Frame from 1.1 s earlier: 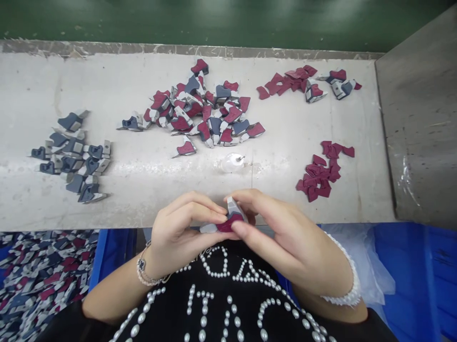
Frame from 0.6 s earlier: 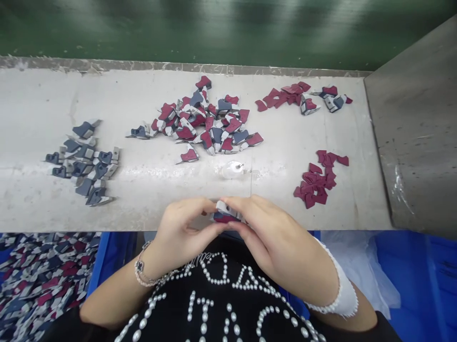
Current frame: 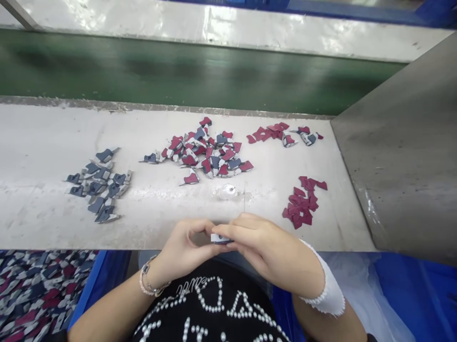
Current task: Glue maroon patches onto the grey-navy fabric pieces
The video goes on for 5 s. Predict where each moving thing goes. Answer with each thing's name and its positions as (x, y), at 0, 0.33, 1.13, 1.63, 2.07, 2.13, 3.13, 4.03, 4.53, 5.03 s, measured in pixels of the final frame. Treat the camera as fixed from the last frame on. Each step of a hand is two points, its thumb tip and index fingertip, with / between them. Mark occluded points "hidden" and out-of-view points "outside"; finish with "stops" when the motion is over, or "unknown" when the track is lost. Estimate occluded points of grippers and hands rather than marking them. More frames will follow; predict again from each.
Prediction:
grey-navy piece with maroon patch: (221, 237) (222, 243) (181, 155) hidden hidden hidden hidden hidden hidden hidden
translucent plastic glue bottle: (227, 192) (227, 192) (227, 192) (240, 185) (273, 210) (278, 214) (273, 247) (258, 238) (253, 243) (257, 245)
plain grey-navy piece: (151, 159) (151, 159) (151, 159) (147, 162) (169, 187) (172, 183) (210, 222) (216, 230) stops
left hand: (229, 247)/(222, 243) (228, 262)/(227, 250) (194, 152)/(186, 153) (150, 164)/(147, 155) (156, 186)/(169, 184) (159, 185)/(172, 181) (225, 235)/(213, 207) (228, 244)/(217, 222) (225, 240)/(216, 219) (225, 242)/(218, 220)
right hand: (233, 241)/(209, 230) (233, 243)/(227, 242) (226, 205)/(223, 183) (239, 186)/(237, 179) (284, 198)/(266, 206) (281, 200)/(267, 208) (237, 251)/(247, 226) (225, 240)/(243, 228) (218, 242)/(239, 232) (220, 241)/(235, 232)

